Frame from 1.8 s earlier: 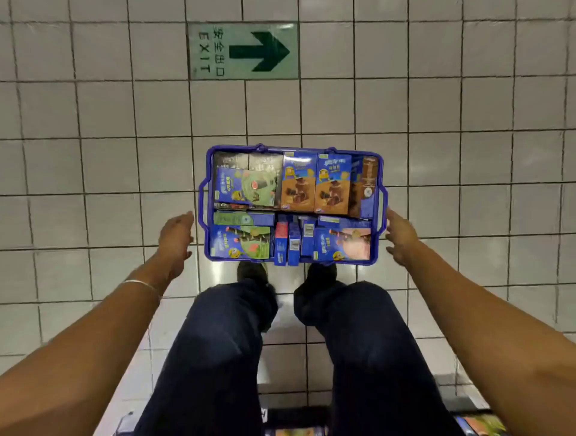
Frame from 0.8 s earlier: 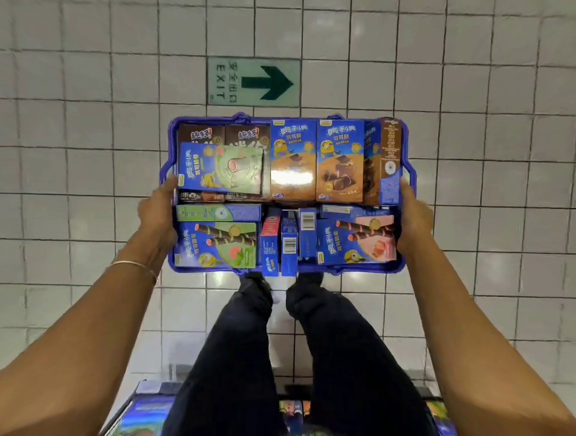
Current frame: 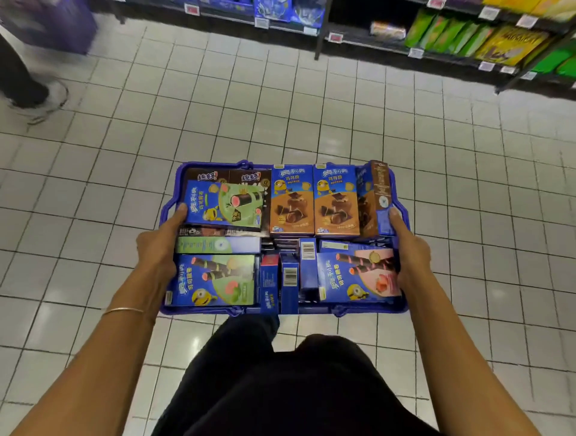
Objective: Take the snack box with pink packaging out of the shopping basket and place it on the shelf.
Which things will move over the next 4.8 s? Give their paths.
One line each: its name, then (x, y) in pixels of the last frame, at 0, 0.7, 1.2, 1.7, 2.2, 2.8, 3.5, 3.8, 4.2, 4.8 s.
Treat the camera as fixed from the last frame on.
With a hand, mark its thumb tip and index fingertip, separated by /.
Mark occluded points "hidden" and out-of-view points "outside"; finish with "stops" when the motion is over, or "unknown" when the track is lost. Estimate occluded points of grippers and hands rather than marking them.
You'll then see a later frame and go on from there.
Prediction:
blue shopping basket of snacks: (286, 238) (255, 35) outside (238, 22) (245, 43) (244, 52) stops
pink and blue strawberry wafer roll box: (358, 275) (358, 275) (358, 275) (358, 275) (358, 275) (358, 275) (262, 43) (252, 15) (235, 11) (228, 15)
left hand: (190, 204)/(184, 228) outside/(168, 7) outside outside/(189, 5) (208, 14)/(202, 31) (209, 14)/(194, 18) (238, 11)/(238, 8) (242, 10)/(248, 9) (234, 1)/(236, 6) (224, 10)/(228, 12)
right hand: (389, 210)/(384, 234) outside/(333, 34) outside outside/(282, 19) (278, 24)/(278, 39) (275, 23)/(290, 31) (266, 33)/(274, 37) (251, 7)/outside outside/(255, 6) (249, 6)/(255, 12)

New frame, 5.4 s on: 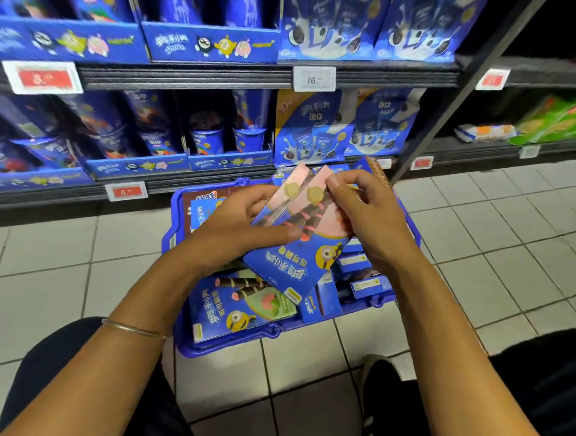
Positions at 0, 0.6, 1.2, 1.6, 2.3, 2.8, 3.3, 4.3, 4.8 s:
pink and blue strawberry wafer roll box: (284, 198) (275, 230) (302, 189) (306, 193) (278, 208) (288, 218) (221, 174) hidden hidden
pink and blue strawberry wafer roll box: (301, 236) (271, 177) (276, 190) (259, 193) (240, 204) (250, 211) hidden hidden hidden
pink and blue strawberry wafer roll box: hidden hidden hidden hidden (328, 287) (357, 206) (271, 198) (259, 194) (235, 202)
pink and blue strawberry wafer roll box: hidden hidden hidden hidden hidden hidden hidden (359, 195) (280, 187)
left hand: (302, 228)/(302, 202) (258, 188)/(276, 190) (260, 188)/(268, 170) (273, 191)/(273, 188) (230, 196)/(247, 192) (247, 203)/(257, 205) (229, 174)/(254, 180) (243, 189)/(240, 184) (244, 177)/(254, 181)
right hand: (330, 178)/(327, 188) (269, 240)/(304, 173) (269, 214)/(279, 187) (278, 220)/(269, 206) (321, 251)/(323, 259) (410, 195)/(389, 193) (301, 209)/(305, 199) (402, 138)/(370, 164) (287, 203)/(315, 163)

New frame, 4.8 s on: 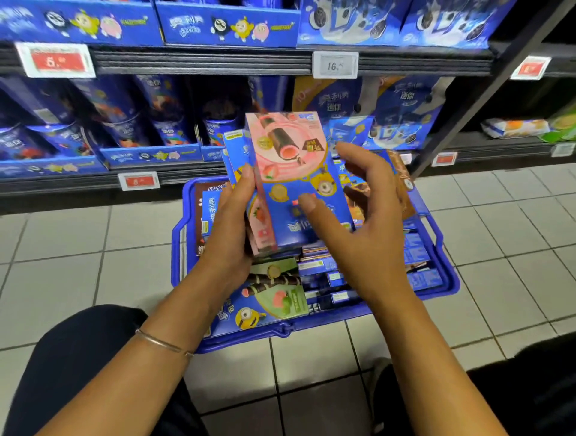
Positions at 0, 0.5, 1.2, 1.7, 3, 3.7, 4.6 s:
pink and blue strawberry wafer roll box: (248, 193) (281, 174) hidden hidden hidden hidden hidden
pink and blue strawberry wafer roll box: (297, 178) (356, 164) hidden hidden hidden hidden hidden
left hand: (258, 167)/(269, 172) (270, 157)/(277, 163) unknown
right hand: (305, 195)/(337, 152) (368, 179)/(364, 150) unknown

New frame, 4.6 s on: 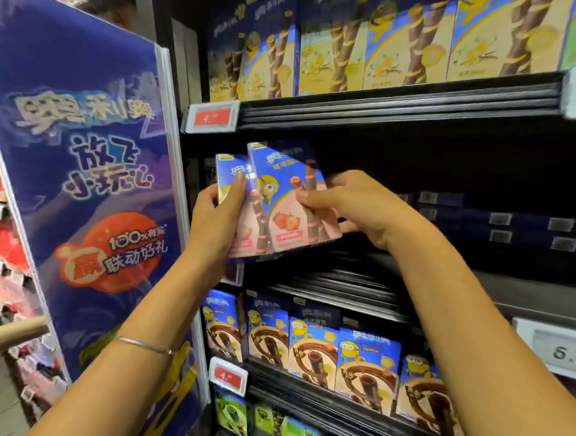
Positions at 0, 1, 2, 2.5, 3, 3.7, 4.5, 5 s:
pink and blue strawberry wafer roll box: hidden hidden hidden hidden (264, 202) (283, 202) (425, 201) (424, 209)
pink and blue strawberry wafer roll box: (236, 205) (257, 200) (268, 202) (299, 194) (372, 205) (360, 204) stops
pink and blue strawberry wafer roll box: (292, 195) (314, 201) stops
left hand: (243, 173)/(256, 193) (252, 181)/(257, 192) (265, 180)/(255, 194) (287, 163)/(283, 185) (259, 190)/(251, 192) (278, 188)/(270, 190) (307, 189)/(271, 187) (308, 201)/(251, 175)
right hand: (295, 197)/(300, 202) (326, 216)/(333, 196) (329, 195)/(350, 189) (309, 192)/(316, 196) (402, 214)/(395, 216) (380, 215)/(391, 206) (450, 218)/(451, 215) (444, 227)/(454, 219)

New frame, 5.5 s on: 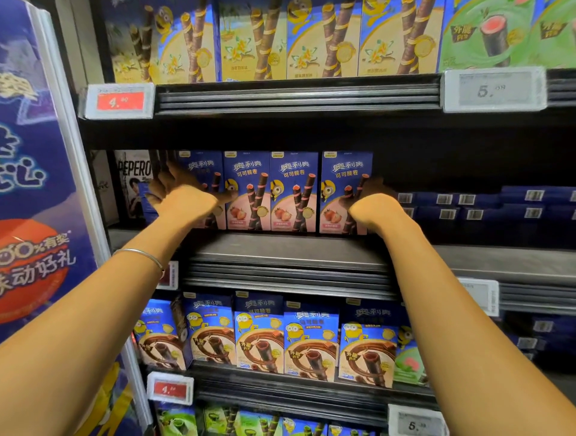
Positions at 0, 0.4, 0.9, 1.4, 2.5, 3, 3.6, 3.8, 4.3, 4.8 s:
pink and blue strawberry wafer roll box: (293, 192) (293, 192) (293, 192) (293, 192) (293, 192) (293, 192) (299, 203) (301, 203) (299, 202) (301, 192)
left hand: (234, 191)/(168, 163) (235, 192)/(169, 164) (234, 198)/(176, 169) (238, 198)/(174, 155) (246, 165)/(263, 184) (297, 196)/(278, 194) (320, 183)/(308, 144) (318, 185)/(310, 145) (311, 185)/(307, 146) (310, 175)/(292, 148)
right hand: (347, 200)/(366, 184) (340, 200)/(361, 185) (342, 202)/(366, 180) (349, 202)/(362, 184) (357, 181)/(358, 188) (348, 196)/(341, 198) (332, 194)/(355, 192) (332, 196)/(356, 193) (329, 197)/(371, 186) (384, 177)/(379, 183)

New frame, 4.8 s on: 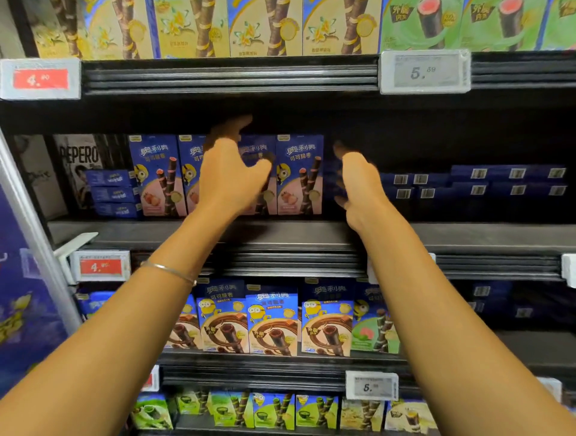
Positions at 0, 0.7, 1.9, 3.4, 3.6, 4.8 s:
left hand: (264, 158)/(246, 131) outside outside outside outside outside
right hand: (338, 159)/(334, 164) (510, 396)/(465, 403) outside outside outside outside

